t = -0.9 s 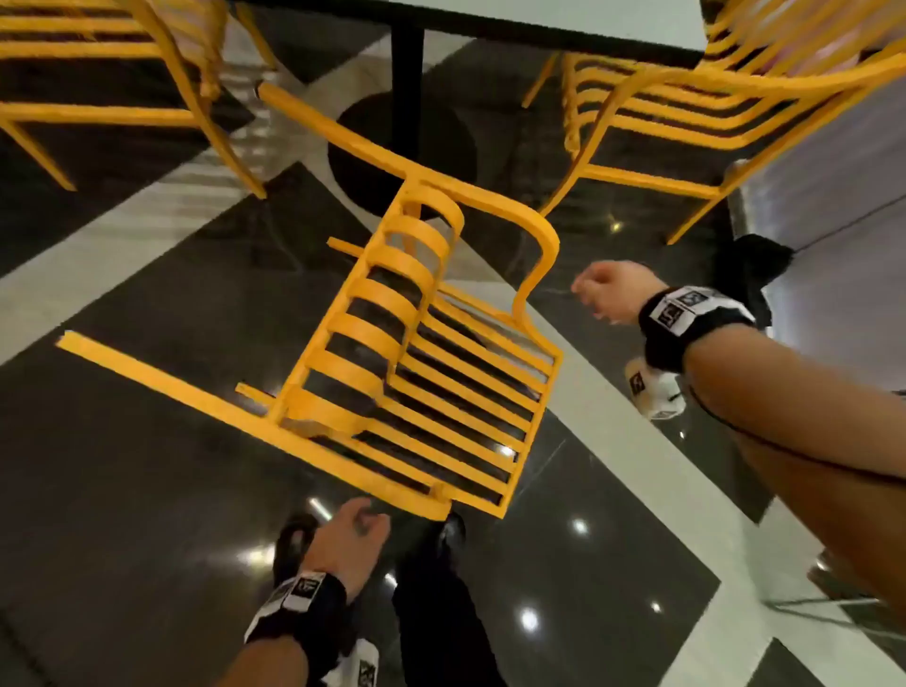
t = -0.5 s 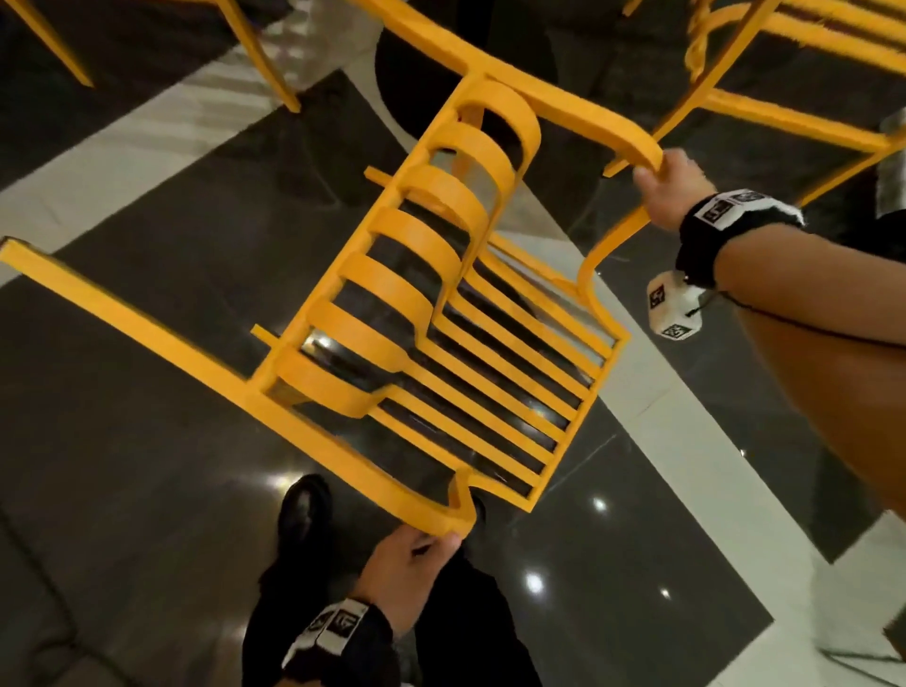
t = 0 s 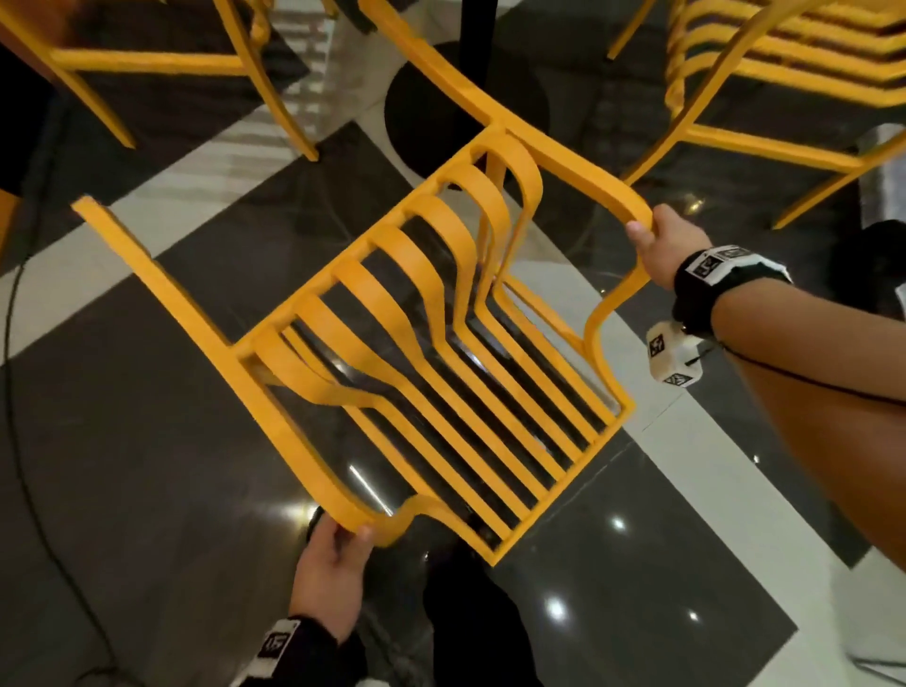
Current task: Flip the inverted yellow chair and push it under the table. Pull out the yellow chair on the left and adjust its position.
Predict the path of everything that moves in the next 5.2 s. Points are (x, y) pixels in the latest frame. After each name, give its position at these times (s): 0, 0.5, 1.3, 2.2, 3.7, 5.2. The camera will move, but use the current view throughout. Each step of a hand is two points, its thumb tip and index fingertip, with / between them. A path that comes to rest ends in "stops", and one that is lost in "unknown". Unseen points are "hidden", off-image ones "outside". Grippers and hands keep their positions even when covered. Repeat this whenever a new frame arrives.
yellow slatted armchair: (422, 351) (360, 358) (326, 388) (332, 365) (409, 36) outside
left hand: (369, 527)/(373, 510) (129, 374)/(162, 384) (90, 592)/(67, 545) (39, 588)/(30, 620) (147, 122)/(194, 89) unknown
right hand: (632, 222)/(647, 238) (645, 254)/(663, 290) (670, 277)/(692, 226) (464, 681)/(511, 652) (651, 196)/(638, 189) unknown

